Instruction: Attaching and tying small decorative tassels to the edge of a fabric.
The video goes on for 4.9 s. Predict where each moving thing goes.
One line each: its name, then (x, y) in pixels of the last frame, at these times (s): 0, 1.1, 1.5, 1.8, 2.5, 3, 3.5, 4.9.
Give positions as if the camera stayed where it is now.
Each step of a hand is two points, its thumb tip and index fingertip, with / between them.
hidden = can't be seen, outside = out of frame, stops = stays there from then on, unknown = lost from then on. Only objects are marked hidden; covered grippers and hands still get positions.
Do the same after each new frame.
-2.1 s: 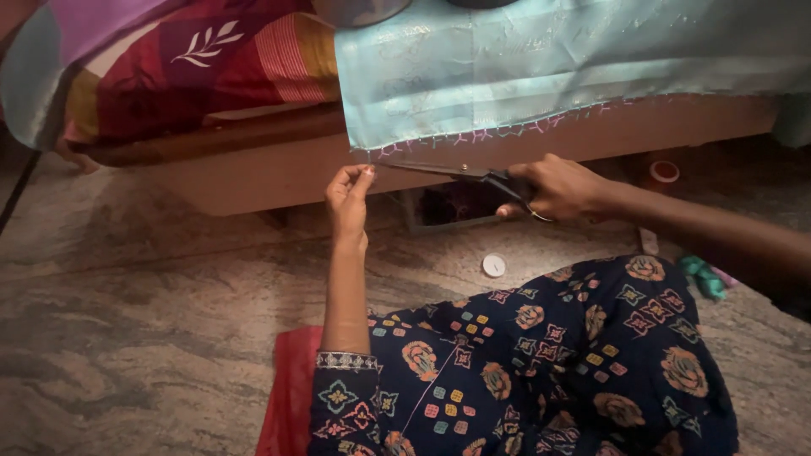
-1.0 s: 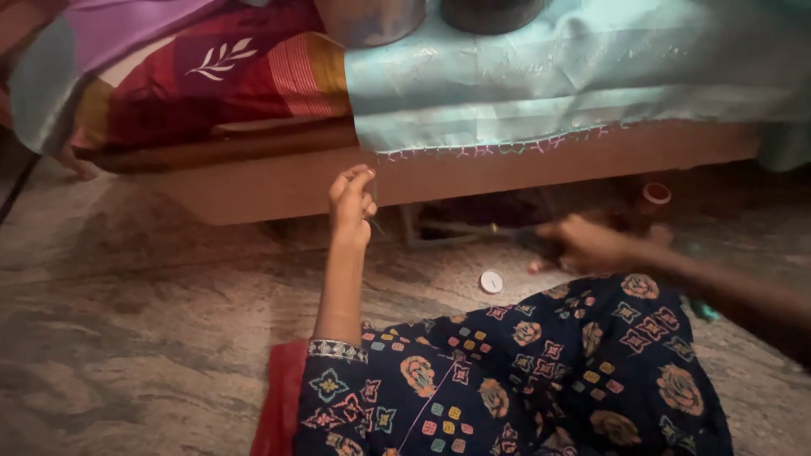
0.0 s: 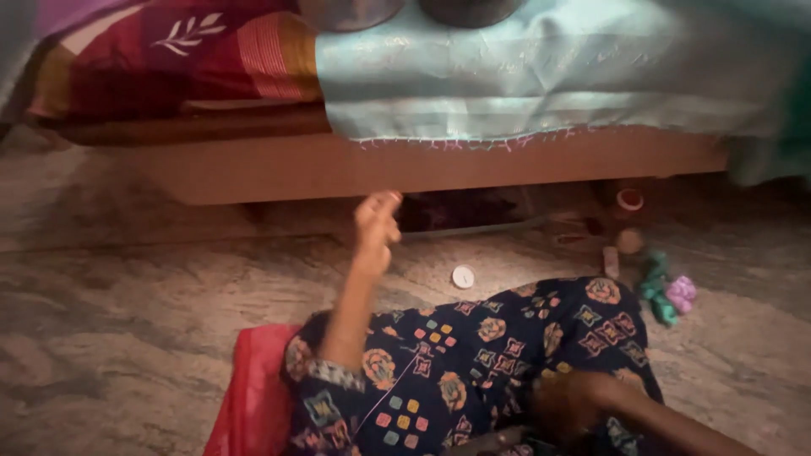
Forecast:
black-handled scissors: (507, 437) (490, 418) stops
green thread with needle: (398, 247) (555, 276) (550, 295) (546, 307) (543, 305) (541, 308) (540, 312) (433, 268)
left hand: (394, 197)/(392, 198) (347, 267)/(346, 268) (448, 282)/(455, 276) (477, 279)/(477, 277) (470, 283)/(469, 282) (476, 280)/(473, 273) (472, 280)/(469, 280) (422, 263)/(430, 256)
right hand: (554, 428)/(538, 418) (645, 276)/(645, 273) (614, 283)/(619, 281) (604, 287)/(608, 285) (599, 286)/(603, 282) (600, 286)/(604, 284) (600, 287)/(603, 287) (443, 269)/(441, 261)

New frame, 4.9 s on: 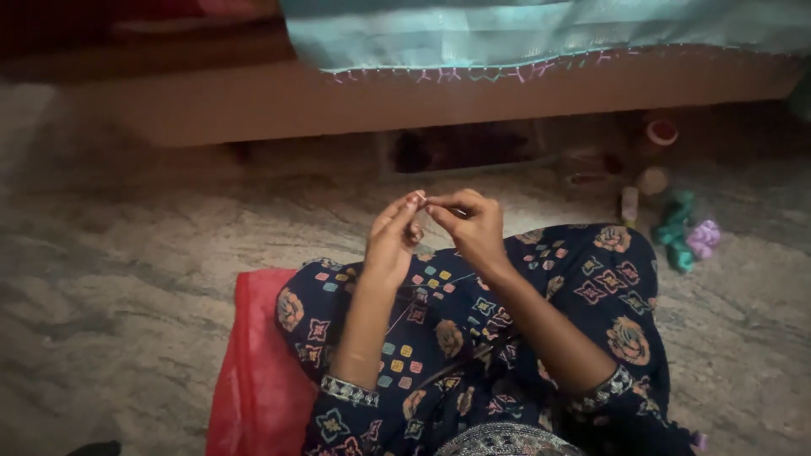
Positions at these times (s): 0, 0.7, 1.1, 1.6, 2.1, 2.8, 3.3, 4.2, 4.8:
green thread with needle: (423, 209) (404, 216) (393, 201) (388, 132) (373, 148) (405, 150) (423, 192) (422, 181) (409, 168)
left hand: (412, 204)/(421, 197) (394, 207)/(402, 200) (393, 203)/(395, 199) (358, 121)/(357, 122) (358, 91)/(354, 82) (362, 115)/(359, 111) (371, 107)/(372, 79) (365, 98)/(371, 88) (348, 88)/(338, 77)
right hand: (432, 210)/(431, 202) (414, 215)/(412, 209) (400, 202)/(397, 191) (437, 120)/(438, 117) (394, 131)/(392, 122) (405, 91)/(403, 96) (410, 91)/(406, 93) (407, 96)/(403, 100) (394, 126)/(388, 117)

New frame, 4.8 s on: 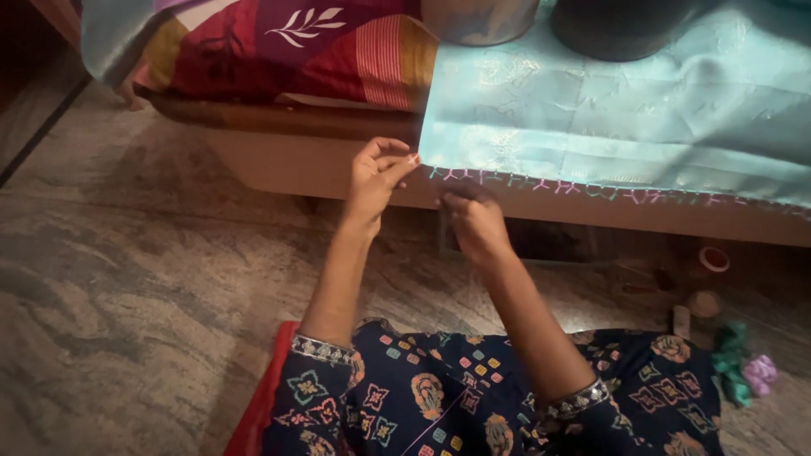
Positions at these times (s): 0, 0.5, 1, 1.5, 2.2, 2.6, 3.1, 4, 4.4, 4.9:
green thread with needle: (454, 234) (434, 222) (425, 210) (427, 181) (467, 135) (505, 131) (570, 135) (480, 167) (415, 189) (413, 201)
left hand: (415, 159)/(407, 148) (418, 160)/(403, 147) (414, 159)/(403, 151) (419, 154)/(404, 145) (425, 153)/(414, 142) (414, 147)/(413, 137) (420, 146)/(421, 154) (418, 175)/(425, 165) (407, 224)/(409, 219) (402, 237)/(405, 232)
right hand: (446, 195)/(442, 186) (431, 185)/(431, 181) (424, 181)/(426, 174) (437, 178)/(443, 172) (582, 74)/(575, 80) (756, 68)/(753, 76) outside (537, 144)/(533, 137) (469, 171)/(466, 166) (442, 326)/(429, 322)

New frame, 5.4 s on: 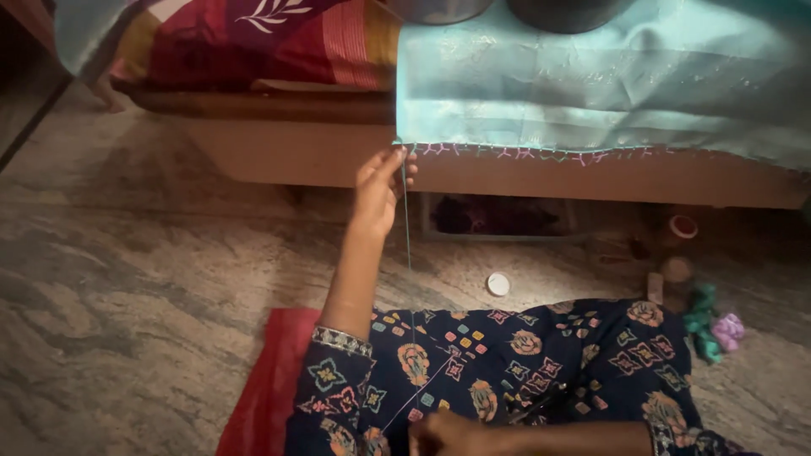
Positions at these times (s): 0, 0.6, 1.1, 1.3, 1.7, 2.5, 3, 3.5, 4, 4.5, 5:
green thread with needle: (408, 234) (400, 156) (406, 148) (410, 148) (410, 147) (411, 160) (405, 217) (409, 171) (414, 161) stops
left hand: (399, 155)/(403, 152) (395, 157)/(397, 155) (405, 181)/(400, 180) (404, 181)/(399, 181) (404, 181)/(401, 180) (406, 184)/(406, 180) (395, 182)/(395, 181) (404, 193)/(403, 188) (399, 162)/(392, 145) (404, 141)/(409, 129) (397, 132)/(394, 112)
right hand: (420, 454)/outside (425, 280)/(420, 279) (437, 148)/(432, 143) (427, 151)/(423, 149) (422, 150)/(420, 149) (430, 209)/(423, 200) (432, 429)/(424, 432) (420, 194)/(414, 182) (423, 175)/(416, 177) (423, 175)/(418, 177) (423, 176)/(423, 171)

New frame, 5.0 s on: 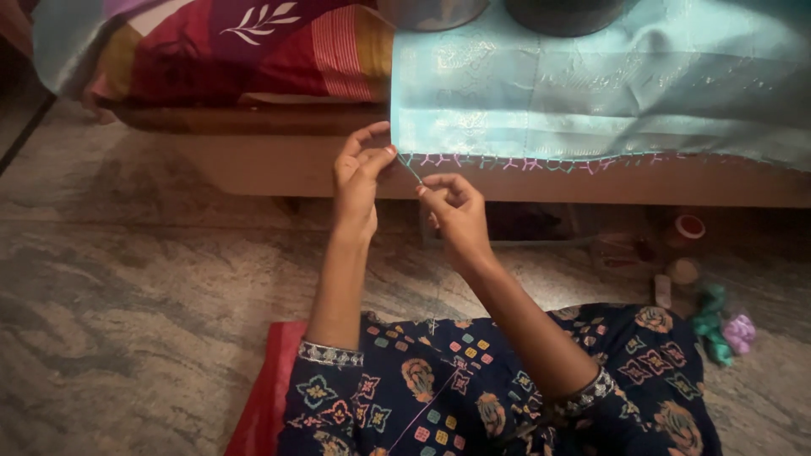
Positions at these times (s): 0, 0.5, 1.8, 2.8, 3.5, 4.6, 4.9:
green thread with needle: (411, 171) (411, 171) (398, 154) (408, 178) (409, 181) (400, 187) (396, 171)
left hand: (391, 148)/(387, 128) (394, 158)/(390, 141) (361, 151)/(360, 151) (393, 146)/(397, 151) (391, 153)/(397, 147) (393, 163)/(397, 166) (388, 175)/(393, 178)
right hand: (418, 191)/(418, 185) (417, 189)/(414, 186) (451, 173)/(446, 167) (422, 202)/(418, 197) (421, 205)/(417, 200) (410, 211)/(406, 206) (418, 185)/(407, 176)

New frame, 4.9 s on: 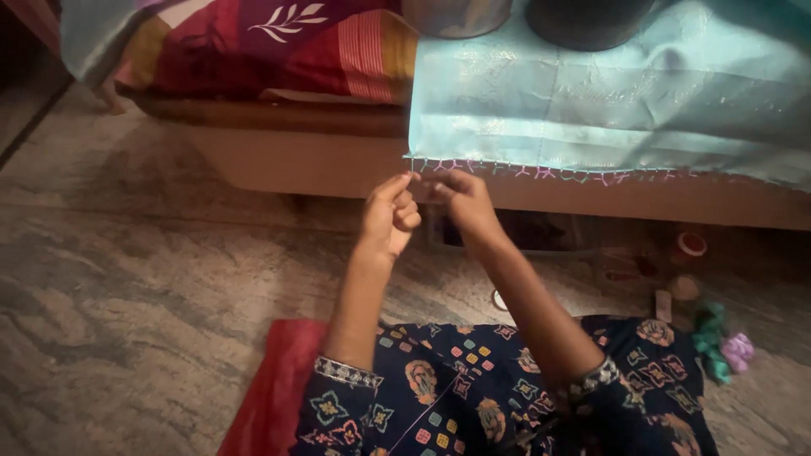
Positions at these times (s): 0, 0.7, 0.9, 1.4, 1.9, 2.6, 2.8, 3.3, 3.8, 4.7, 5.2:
green thread with needle: (413, 172) (410, 172) (407, 183) (398, 189) (400, 177) (406, 180) (413, 166) (411, 170) (408, 167) (407, 167) (409, 176)
left hand: (406, 176)/(410, 179) (398, 183)/(402, 198) (399, 195)/(406, 208) (383, 198)/(391, 211) (394, 200)/(392, 209) (400, 209)/(399, 216) (395, 198)/(391, 202) (402, 149)/(402, 155) (402, 160)/(399, 160) (404, 181)/(404, 189) (406, 199)/(408, 207)
right hand: (435, 188)/(424, 178) (429, 175)/(423, 175) (417, 175)/(408, 173) (413, 172)/(402, 169) (417, 188)/(412, 187) (415, 181)/(410, 180) (416, 182)/(412, 179) (414, 187)/(412, 183) (416, 180)/(413, 176) (416, 173)/(413, 169) (416, 162)/(412, 159)

